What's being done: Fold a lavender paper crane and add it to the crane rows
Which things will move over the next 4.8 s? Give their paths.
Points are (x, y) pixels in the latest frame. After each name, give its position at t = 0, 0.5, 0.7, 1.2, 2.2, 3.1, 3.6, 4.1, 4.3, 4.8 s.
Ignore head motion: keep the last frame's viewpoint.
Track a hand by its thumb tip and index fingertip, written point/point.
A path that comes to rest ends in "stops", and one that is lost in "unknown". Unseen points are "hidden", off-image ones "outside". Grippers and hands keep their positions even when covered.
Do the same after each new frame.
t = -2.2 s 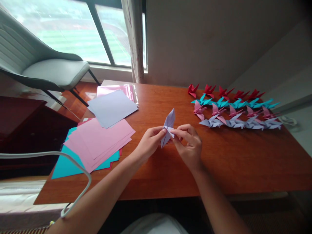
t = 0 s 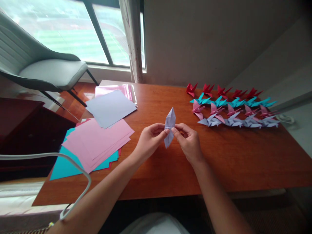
lavender paper crane: (170, 128) (169, 128) (169, 128) (170, 129) (170, 131) (170, 130) (169, 129) (172, 126) (173, 125) (178, 126)
left hand: (173, 131)/(172, 131) (171, 130)/(170, 131) (172, 130)/(169, 132) (172, 131)/(170, 133) (173, 133)/(169, 135) (172, 132)/(169, 134) (171, 129)/(169, 134) (174, 131)/(174, 136) (177, 136)/(176, 140) (179, 141)/(176, 144)
right hand: (172, 130)/(170, 129) (172, 130)/(169, 129) (171, 130)/(169, 128) (171, 131)/(169, 131) (171, 132)/(171, 134) (170, 132)/(169, 132) (173, 130)/(171, 131) (175, 128)/(174, 129) (177, 127)/(176, 128) (178, 127)/(178, 135)

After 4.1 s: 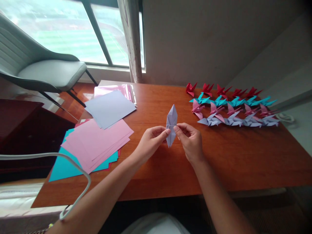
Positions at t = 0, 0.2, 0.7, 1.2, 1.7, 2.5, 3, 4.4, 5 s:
lavender paper crane: (171, 126) (173, 125) (178, 126) (178, 125) (175, 123) (172, 130) (171, 131) (170, 136) (169, 136)
left hand: (174, 131)/(174, 136) (177, 136)/(175, 140) (179, 141)/(176, 144) (175, 140)/(173, 145) (171, 129)/(175, 134) (175, 133)/(175, 136) (173, 133)/(175, 136) (172, 130)/(175, 131) (173, 130)/(174, 133)
right hand: (175, 128)/(173, 129) (177, 127)/(175, 128) (177, 127)/(178, 135) (182, 127)/(171, 121) (177, 127)/(177, 123) (174, 129)/(170, 130) (171, 132)/(168, 129) (175, 129)/(171, 127) (173, 129)/(172, 128)

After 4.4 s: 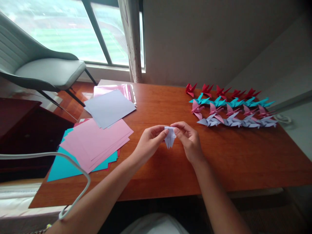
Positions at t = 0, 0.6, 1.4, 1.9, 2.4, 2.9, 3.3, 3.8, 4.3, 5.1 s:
lavender paper crane: (170, 136) (169, 136) (169, 136) (169, 136) (169, 136) (170, 136) (170, 138) (168, 141) (169, 138) (166, 128)
left hand: (172, 130)/(175, 131) (173, 130)/(174, 133) (172, 132)/(172, 132) (172, 132)/(172, 133) (173, 132)/(172, 132) (170, 130)/(172, 132) (172, 131)/(171, 135) (172, 134)/(171, 138) (172, 132)/(171, 137) (168, 127)/(164, 128)
right hand: (175, 129)/(171, 127) (173, 129)/(171, 128) (172, 131)/(171, 133) (172, 130)/(172, 133) (173, 130)/(172, 132) (173, 130)/(172, 131) (173, 131)/(172, 134) (171, 133)/(172, 135) (173, 130)/(174, 133) (172, 131)/(173, 129)

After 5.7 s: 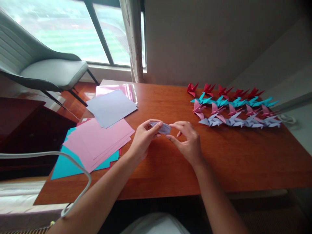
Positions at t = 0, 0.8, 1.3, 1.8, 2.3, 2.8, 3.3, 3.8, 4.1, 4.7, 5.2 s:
lavender paper crane: (163, 128) (168, 126) (171, 125) (171, 128) (171, 135) (173, 138) (174, 137) (172, 136) (171, 132) (171, 126) (170, 126)
left hand: (164, 123)/(162, 123) (174, 131)/(169, 125) (174, 131)/(169, 131) (173, 133)/(169, 133) (175, 133)/(172, 134) (176, 136)/(172, 138) (178, 140)/(176, 141) (178, 143)/(176, 145) (178, 139)/(175, 143) (176, 134)/(176, 136) (171, 131)/(168, 132)
right hand: (168, 135)/(169, 127) (174, 132)/(171, 129) (174, 130)/(172, 128) (172, 133)/(171, 131) (171, 134)/(173, 135) (174, 131)/(174, 132) (175, 130)/(175, 131) (174, 131)/(174, 134) (172, 132)/(171, 132) (174, 129)/(172, 129) (171, 131)/(171, 130)

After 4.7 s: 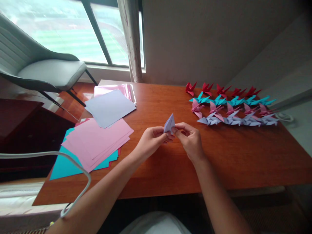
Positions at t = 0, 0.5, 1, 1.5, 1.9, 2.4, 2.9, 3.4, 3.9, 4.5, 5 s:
left hand: (174, 134)/(175, 135) (169, 130)/(166, 132) (170, 130)/(168, 134) (172, 131)/(166, 138) (169, 129)/(167, 137) (170, 130)/(168, 141) (166, 125)/(168, 136) (166, 131)/(167, 134) (171, 131)/(171, 134) (167, 131)/(167, 132) (167, 124)/(166, 132)
right hand: (172, 128)/(171, 128) (169, 130)/(169, 129) (170, 129)/(170, 127) (170, 132)/(168, 135) (168, 135)/(168, 139) (173, 130)/(174, 139) (174, 126)/(174, 138) (175, 126)/(176, 124) (172, 129)/(169, 125) (171, 132)/(168, 123) (170, 132)/(166, 128)

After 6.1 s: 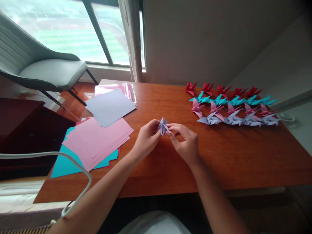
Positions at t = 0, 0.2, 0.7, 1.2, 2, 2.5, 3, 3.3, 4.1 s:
lavender paper crane: (164, 127) (171, 125) (170, 130) (166, 132) (174, 132) (178, 134) (168, 122) (171, 122) (172, 120)
left hand: (168, 129)/(167, 129) (168, 127)/(168, 132) (165, 132)/(163, 136) (162, 133)/(161, 135) (167, 131)/(163, 138) (165, 136)/(162, 140) (161, 122)/(160, 121) (160, 121)/(158, 120) (160, 121)/(157, 118)
right hand: (169, 133)/(166, 132) (181, 123)/(180, 126) (174, 133)/(172, 123) (169, 133)/(166, 133) (188, 130)/(187, 139) (198, 130)/(192, 141) (182, 122)/(181, 123) (184, 123)/(184, 123) (188, 118)/(187, 117)

